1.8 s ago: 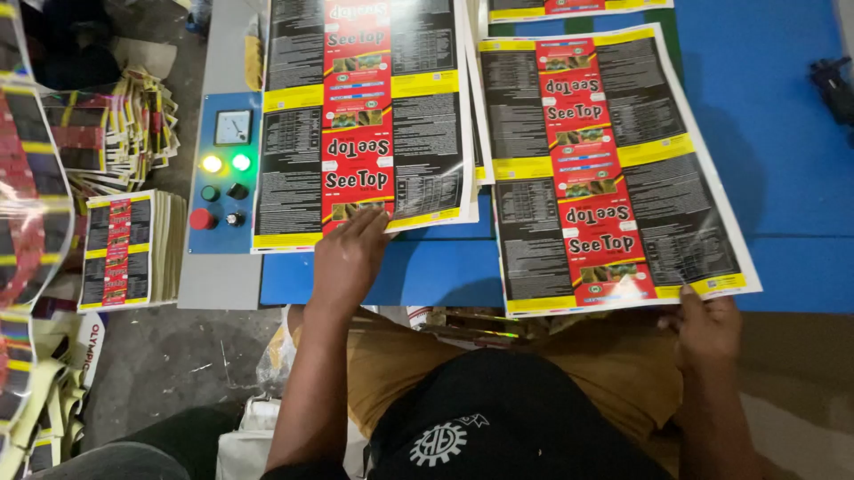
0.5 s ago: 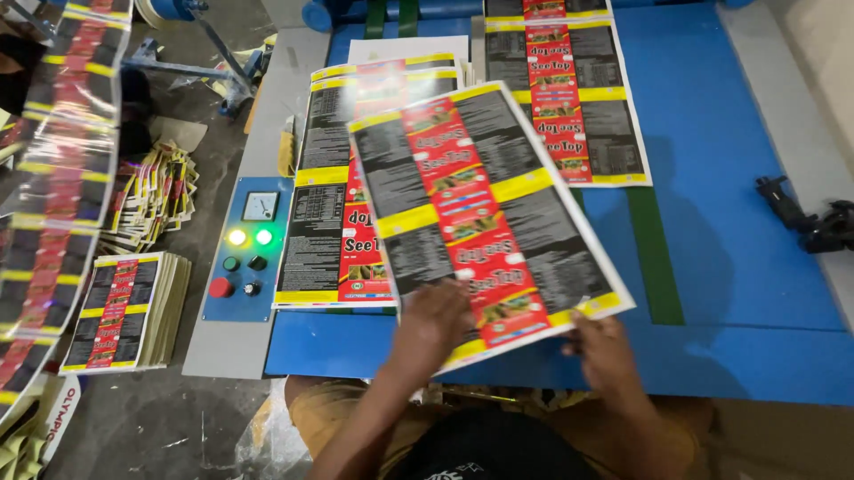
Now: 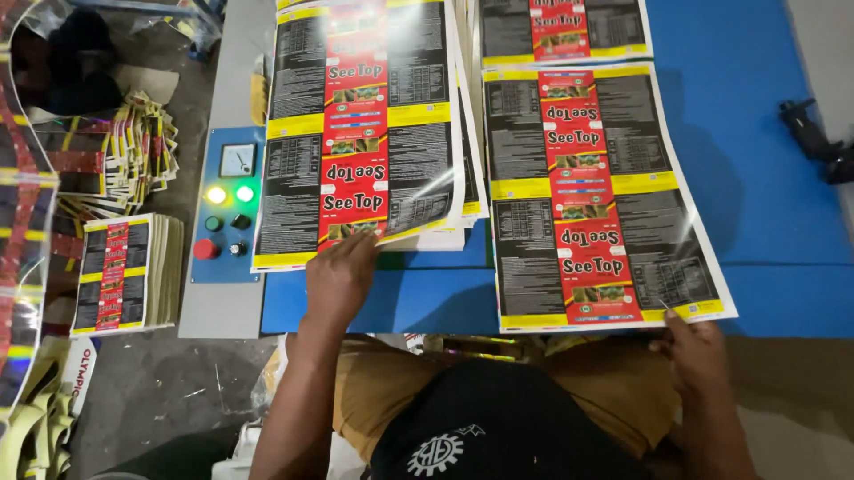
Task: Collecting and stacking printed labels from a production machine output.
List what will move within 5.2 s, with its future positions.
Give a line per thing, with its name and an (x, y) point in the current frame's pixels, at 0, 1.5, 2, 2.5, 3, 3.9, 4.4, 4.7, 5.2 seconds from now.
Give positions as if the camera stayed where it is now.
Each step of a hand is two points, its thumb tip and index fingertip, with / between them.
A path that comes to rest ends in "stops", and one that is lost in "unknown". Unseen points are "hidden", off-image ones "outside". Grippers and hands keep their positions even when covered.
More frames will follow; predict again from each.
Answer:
printed SeeTop label sheet: (584, 189) (564, 16) (564, 16) hidden hidden hidden hidden hidden hidden
printed SeeTop label sheet: (356, 127) (581, 189) (577, 155) (568, 94) (564, 19) (564, 19) hidden hidden hidden
printed SeeTop label sheet: hidden (354, 119) (357, 123) (348, 115) (389, 145) (582, 164) (567, 74) (568, 6) (568, 6)
printed SeeTop label sheet: hidden hidden hidden hidden hidden (353, 118) (349, 120) (372, 125) (497, 167)
left hand: (374, 247)/(373, 237) (384, 258)/(384, 240) (382, 257)/(382, 246) (365, 243)/(365, 231) (442, 273)/(446, 254) (368, 240)/(372, 231) (364, 250)/(364, 232) (407, 256)/(415, 233) (418, 261)/(410, 233)
right hand: (667, 312)/(666, 306) (675, 316)/(670, 309) (652, 273)/(646, 266) (639, 190)/(633, 183) (524, 268)/(516, 242) (663, 284)/(663, 279) (636, 174)/(632, 170) (564, 239)/(564, 220) (625, 269)/(618, 268)

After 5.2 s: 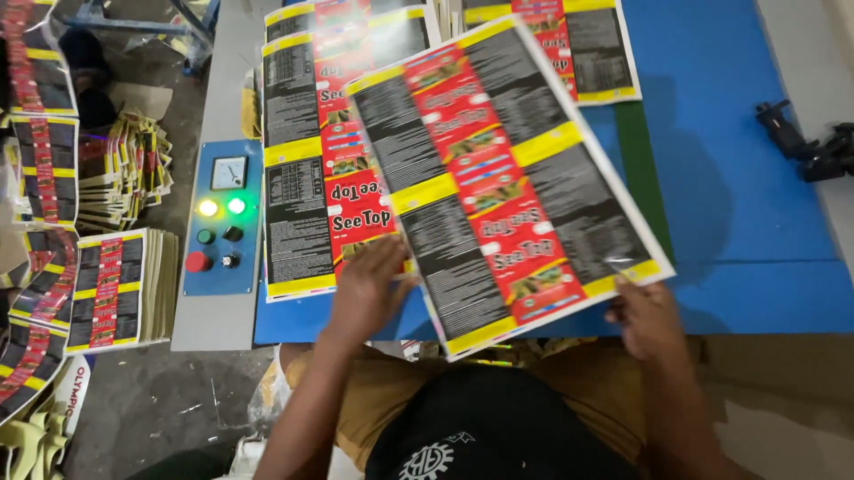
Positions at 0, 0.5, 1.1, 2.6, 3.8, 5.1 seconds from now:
printed SeeTop label sheet: (491, 180) (570, 180) (552, 87) hidden hidden hidden
printed SeeTop label sheet: (334, 149) (351, 143) (350, 151) (562, 129) (558, 77) hidden
printed SeeTop label sheet: hidden hidden hidden (361, 119) (603, 212) (594, 74)
printed SeeTop label sheet: hidden hidden hidden hidden (366, 126) (505, 181)
left hand: (414, 276)/(406, 249) (365, 259)/(365, 248) (361, 265)/(364, 248) (359, 241)/(360, 238) (370, 249)/(371, 224) (446, 270)/(438, 238)
right hand: (620, 279)/(613, 278) (663, 290)/(662, 282) (629, 198)/(635, 180) (634, 231)/(629, 223) (695, 347)/(689, 338) (615, 291)/(610, 286)

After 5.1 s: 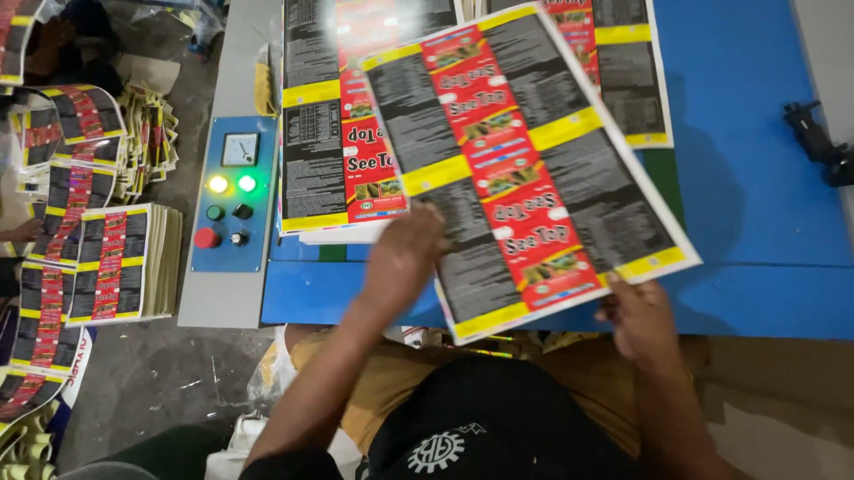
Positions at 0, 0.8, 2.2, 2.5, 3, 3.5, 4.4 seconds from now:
printed SeeTop label sheet: (507, 163) (581, 174) (563, 40) (563, 40) hidden hidden hidden
printed SeeTop label sheet: (350, 93) (373, 101) (572, 195) (582, 199) (565, 110) (569, 48) (569, 48)
printed SeeTop label sheet: hidden hidden (370, 95) (365, 97) (376, 117) (451, 158) (584, 190)
printed SeeTop label sheet: hidden hidden hidden hidden hidden (322, 95) (373, 100)
left hand: (446, 248)/(440, 216) (374, 219)/(375, 212) (390, 229)/(385, 206) (359, 205)/(361, 201) (389, 237)/(394, 221) (503, 306)/(503, 276) (368, 216)/(367, 211)
right hand: (612, 276)/(608, 271) (646, 291)/(642, 289) (669, 323)/(662, 315) (662, 327)/(654, 322) (638, 211)/(634, 209) (543, 276)/(535, 269) (659, 315)/(653, 310)

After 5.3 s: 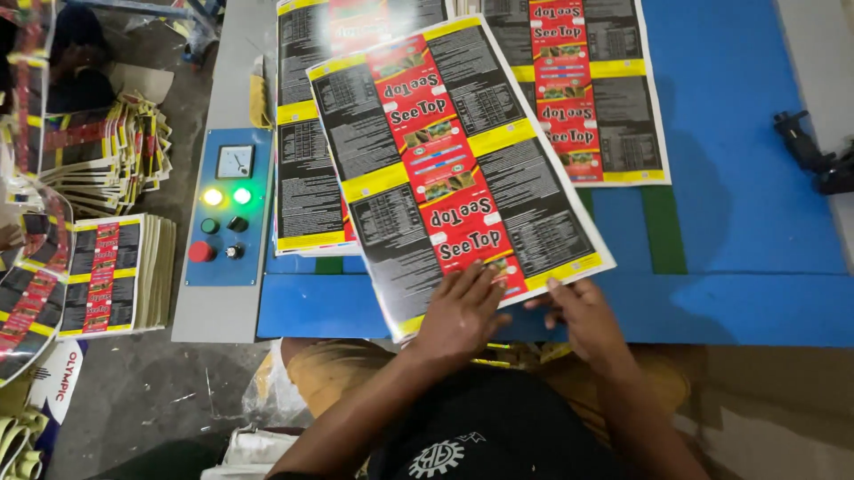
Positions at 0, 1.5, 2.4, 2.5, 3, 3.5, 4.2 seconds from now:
printed SeeTop label sheet: (447, 168) (555, 44) (555, 44) (555, 44) hidden hidden hidden
printed SeeTop label sheet: (310, 113) (389, 142) (586, 185) (593, 190) (562, 135) (549, 50) (549, 50)
printed SeeTop label sheet: hidden hidden (366, 101) (366, 101) (368, 118) (414, 147) (585, 186)
left hand: (496, 313)/(497, 281) (416, 274)/(420, 254) (389, 236)/(375, 207) (377, 227)/(374, 209) (381, 239)/(379, 232) (461, 289)/(465, 266) (383, 238)/(375, 206)
right hand: (553, 284)/(544, 276) (612, 270)/(611, 252) (673, 320)/(666, 311) (675, 326)/(669, 318) (635, 252)/(627, 249) (558, 287)/(553, 264) (675, 328)/(669, 319)

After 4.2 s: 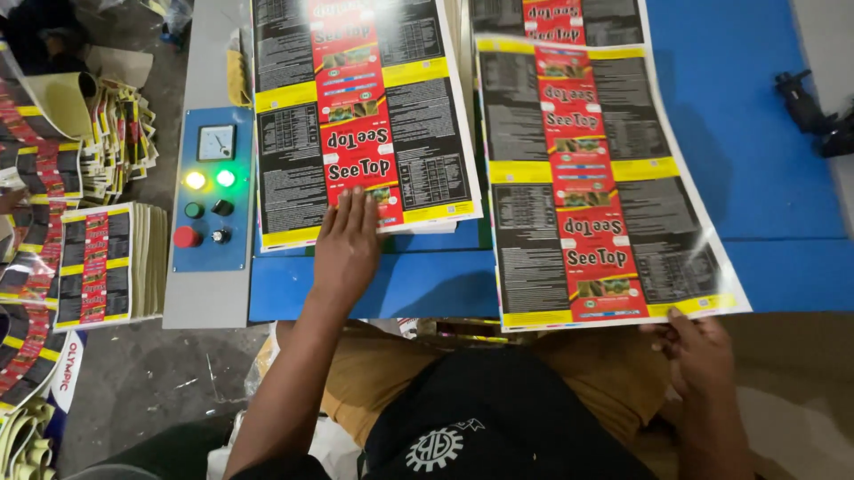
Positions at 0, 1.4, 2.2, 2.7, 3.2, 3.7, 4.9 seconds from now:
printed SeeTop label sheet: (587, 175) (562, 22) (562, 22) hidden hidden hidden hidden
printed SeeTop label sheet: (354, 88) (475, 157) (573, 167) (544, 61) (544, 61) (544, 61) hidden
printed SeeTop label sheet: hidden (309, 86) (356, 97) (360, 110) (433, 149) (582, 170) outside
printed SeeTop label sheet: hidden hidden hidden hidden (285, 113) (285, 113) (395, 134)
left hand: (378, 230)/(369, 198) (434, 243)/(427, 204) (366, 218)/(363, 214) (381, 240)/(385, 219) (493, 289)/(488, 259) (389, 221)/(364, 185) (442, 265)/(447, 242)
right hand: (674, 313)/(669, 304) (601, 262)/(597, 251) (655, 294)/(649, 285) (628, 226)/(639, 209) (552, 259)/(540, 252) (669, 301)/(667, 289) (516, 266)/(509, 242)

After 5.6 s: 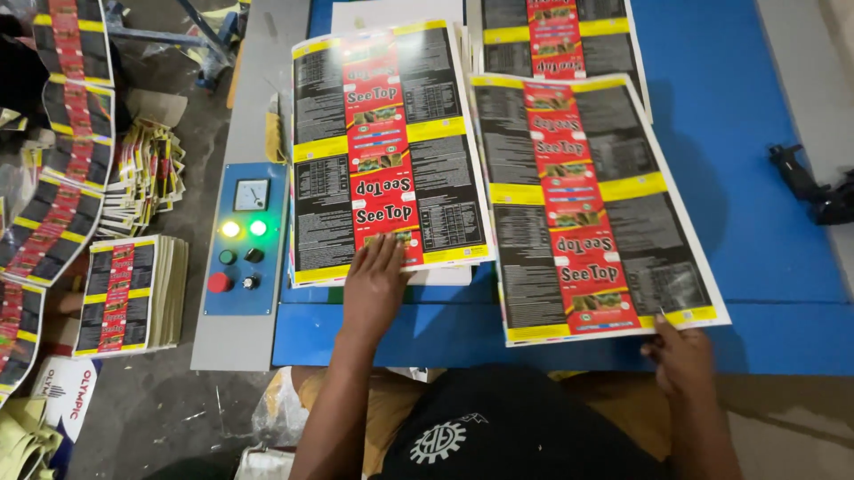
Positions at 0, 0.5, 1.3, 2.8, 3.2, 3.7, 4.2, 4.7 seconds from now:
printed SeeTop label sheet: (578, 197) (572, 185) (556, 87) hidden hidden hidden hidden hidden
printed SeeTop label sheet: (380, 143) (376, 147) (443, 185) (562, 117) (558, 65) (558, 65) (558, 65) hidden
printed SeeTop label sheet: hidden hidden (317, 155) (371, 149) (427, 184) (571, 189) (570, 174) (561, 107)
printed SeeTop label sheet: hidden hidden hidden hidden hidden (376, 146) (377, 151) (390, 166)
left hand: (408, 272)/(399, 241) (393, 267)/(392, 252) (498, 303)/(498, 287) (360, 257)/(363, 242) (477, 301)/(485, 278) (401, 282)/(390, 254) (386, 267)/(383, 265) (418, 291)/(424, 271)
right hand: (658, 316)/(659, 312) (639, 294)/(634, 290) (531, 284)/(523, 280) (609, 222)/(615, 213) (529, 284)/(517, 277) (655, 309)/(650, 301) (632, 279)/(629, 272) (575, 267)/(578, 249)

